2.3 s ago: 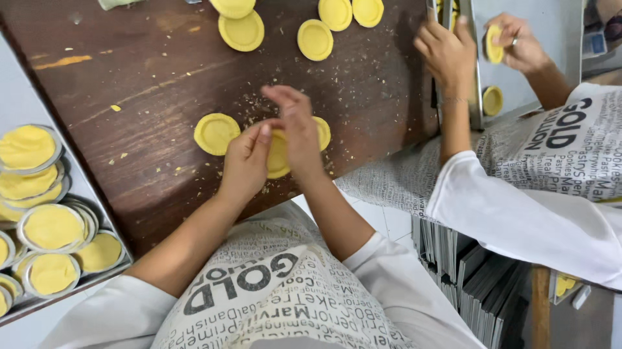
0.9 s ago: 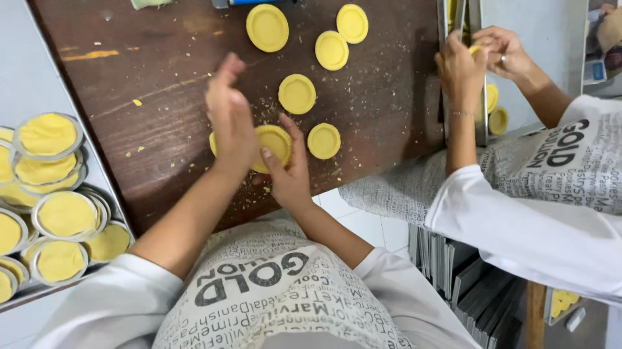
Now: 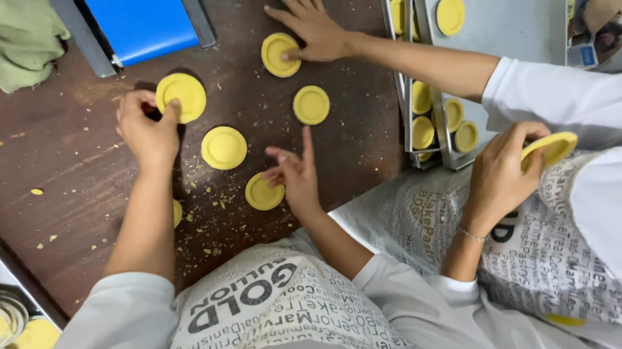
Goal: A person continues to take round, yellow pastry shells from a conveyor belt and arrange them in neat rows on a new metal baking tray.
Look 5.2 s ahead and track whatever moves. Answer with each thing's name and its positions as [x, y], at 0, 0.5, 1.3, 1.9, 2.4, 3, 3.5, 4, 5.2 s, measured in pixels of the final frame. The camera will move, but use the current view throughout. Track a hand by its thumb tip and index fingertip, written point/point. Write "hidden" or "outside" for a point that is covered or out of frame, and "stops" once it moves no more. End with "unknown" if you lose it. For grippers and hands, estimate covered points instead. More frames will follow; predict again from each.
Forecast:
yellow pastry shell: [181, 97] [193, 245] [132, 253] [84, 187] hidden hidden hidden hidden hidden
yellow pastry shell: [264, 191] [264, 191] [264, 191] [267, 193] [254, 194] [184, 206] [197, 177] [289, 108] [314, 79]
yellow pastry shell: hidden hidden hidden hidden [137, 79] [137, 79] [137, 79] [165, 75] [148, 253]
left hand: [176, 112]/[156, 107] [175, 204]/[217, 181] [147, 213]/[182, 194] [94, 169]/[86, 158] outside [159, 176]/[181, 151] [187, 168]/[185, 147] [181, 92]/[145, 88] [141, 211]/[145, 185]
right hand: [283, 163]/[310, 136] [216, 207]/[211, 169] [239, 199]/[234, 182] [268, 194]/[271, 178] [259, 194]/[254, 178] [196, 189]/[172, 168] [229, 171]/[218, 156] [290, 123]/[308, 94] [183, 234]/[189, 194]

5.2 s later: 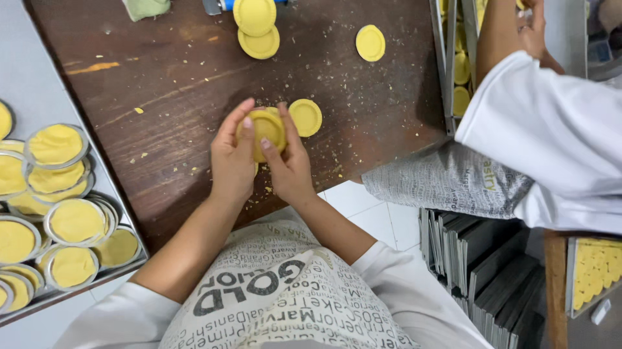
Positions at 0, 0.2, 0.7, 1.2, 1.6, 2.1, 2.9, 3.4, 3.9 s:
yellow pastry shell: [262, 134] [294, 147] [393, 25] [393, 25] [393, 25] [393, 25] hidden hidden hidden
yellow pastry shell: [255, 14] [255, 14] [249, 23] [255, 106] [253, 141] [281, 134] [373, 35] stops
yellow pastry shell: hidden hidden hidden outside outside outside [276, 104] [235, 131] [287, 115]
left hand: [236, 121]/[239, 102] [266, 121]/[280, 121] [250, 40]/[231, 41] [247, 111]/[246, 100] [206, 106]/[202, 71] [243, 78]/[269, 88] [254, 85]/[279, 88] [220, 120]/[228, 104] [255, 29]/[257, 20]
right hand: [272, 143]/[276, 112] [282, 121]/[274, 101] [335, 111]/[353, 93] [318, 94]/[290, 87] [262, 141]/[272, 111] [279, 130]/[287, 99] [278, 98]/[271, 74] [266, 127]/[257, 110] [292, 124]/[303, 99]

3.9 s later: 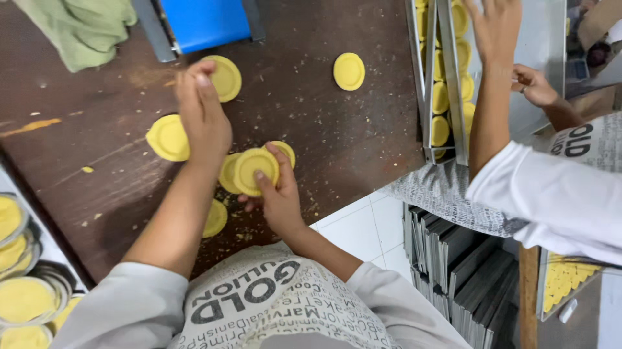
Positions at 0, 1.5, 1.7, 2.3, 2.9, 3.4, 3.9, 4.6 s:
yellow pastry shell: [256, 172] [385, 147] [385, 147] [385, 147] hidden hidden hidden hidden
yellow pastry shell: [222, 79] [227, 227] [270, 169] [342, 98] hidden hidden hidden hidden
yellow pastry shell: hidden [211, 73] [211, 73] [233, 127] [335, 102] [335, 102] [335, 102] hidden
yellow pastry shell: hidden hidden hidden [215, 77] [216, 90] [226, 194] [256, 146] [354, 73]
yellow pastry shell: hidden hidden hidden hidden hidden hidden [203, 56] [242, 101]
left hand: [214, 88]/[218, 72] [188, 175]/[215, 172] [205, 92]/[184, 83] [231, 135]/[218, 119] [151, 156]/[146, 138] [202, 169]/[232, 146] [245, 136]/[254, 123] [235, 120]/[222, 108]
right hand: [263, 175]/[274, 146] [229, 211]/[231, 180] [279, 175]/[289, 148] [298, 115]/[292, 105] [222, 100]/[240, 103] [227, 173]/[217, 142] [288, 123]/[273, 106] [304, 145]/[302, 129]

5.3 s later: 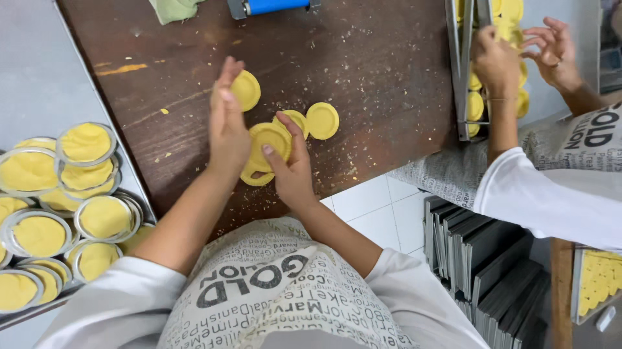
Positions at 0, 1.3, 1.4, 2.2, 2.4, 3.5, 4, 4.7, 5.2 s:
yellow pastry shell: [267, 146] outside outside hidden hidden hidden hidden hidden hidden
yellow pastry shell: hidden outside outside [279, 149] [342, 90] hidden hidden hidden hidden
yellow pastry shell: hidden hidden hidden [287, 31] [283, 35] [282, 127] [320, 114] [401, 34] [401, 34]
yellow pastry shell: hidden hidden hidden hidden hidden [275, 26] [274, 35] [329, 99] [286, 125]
left hand: [230, 108]/[238, 74] [301, 85]/[318, 88] [300, 91]/[318, 83] [237, 74]/[261, 83] [282, 52]/[255, 32] [269, 117]/[271, 100] [268, 50]/[250, 37] [307, 86]/[318, 69] [274, 114]/[282, 105]
right hand: [282, 146]/[290, 118] [339, 83]/[319, 68] [329, 91]/[320, 69] [289, 152]/[293, 129] [345, 102]/[354, 89] [298, 134]/[304, 109] [327, 121]/[335, 98] [329, 84]/[321, 62] [317, 108]/[299, 93]

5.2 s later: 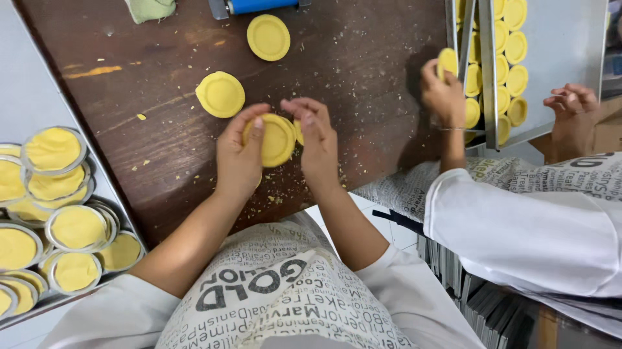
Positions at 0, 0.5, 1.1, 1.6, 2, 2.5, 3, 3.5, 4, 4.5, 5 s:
yellow pastry shell: [271, 140] [377, 69] [412, 50] [412, 50] [412, 50] [412, 50] [412, 50] hidden hidden hidden hidden
yellow pastry shell: [268, 37] [271, 50] [316, 127] [296, 158] [339, 88] [378, 35] stops
yellow pastry shell: hidden hidden [270, 20] [270, 20] [265, 36] [310, 97] [275, 148] [284, 153] [409, 74] [409, 74] hidden
yellow pastry shell: hidden hidden hidden hidden hidden [260, 18] [260, 18] [260, 18] [297, 84] [284, 131] [291, 145]
left hand: [260, 126]/[270, 116] [276, 65]/[256, 44] [296, 112]/[290, 79] [285, 132]/[296, 127] [266, 56]/[241, 33] [298, 107]/[298, 91] [252, 109]/[239, 72] [251, 86]/[274, 94] [285, 95]/[279, 85] [226, 90]/[221, 55] [244, 85]/[270, 93]
right hand: [304, 124]/[286, 105] [360, 104]/[379, 86] [315, 110]/[317, 79] [304, 127]/[286, 112] [346, 101]/[364, 80] [362, 77]/[335, 71] [285, 150]/[295, 124] [284, 150]/[293, 119] [363, 112]/[356, 101] [290, 135]/[294, 109] [282, 149]/[291, 123]

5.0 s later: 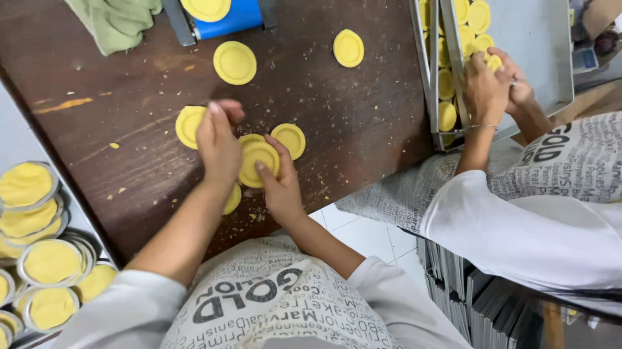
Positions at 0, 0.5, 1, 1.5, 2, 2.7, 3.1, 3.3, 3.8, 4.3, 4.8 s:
yellow pastry shell: [288, 142] [288, 142] [288, 142] [288, 142] [288, 142] [288, 142] [288, 142] [288, 145] [297, 130] [251, 166] [273, 120]
yellow pastry shell: [258, 162] [384, 78] [384, 78] [384, 78] [384, 78] hidden hidden hidden hidden hidden hidden
yellow pastry shell: [234, 62] [289, 131] [265, 139] [257, 179] [361, 82] stops
yellow pastry shell: [206, 5] [206, 5] [206, 5] [206, 5] [271, 95] [240, 159] [289, 153] [320, 100] [332, 84] stops
left hand: [213, 105]/[241, 111] [288, 135]/[283, 118] [201, 101]/[205, 71] [230, 127]/[255, 139] [267, 101]/[262, 94] [226, 156]/[225, 137] [270, 119]/[266, 109] [285, 150]/[281, 135] [267, 112]/[288, 99] [237, 149]/[247, 138] [183, 80]/[176, 64]
right hand: [258, 165]/[267, 138] [341, 127]/[347, 113] [280, 137]/[277, 112] [255, 167]/[257, 145] [337, 116]/[335, 103] [268, 164]/[268, 143] [296, 158]/[305, 136] [332, 114]/[351, 95] [310, 109]/[295, 83] [273, 140]/[252, 125] [278, 124]/[288, 103]

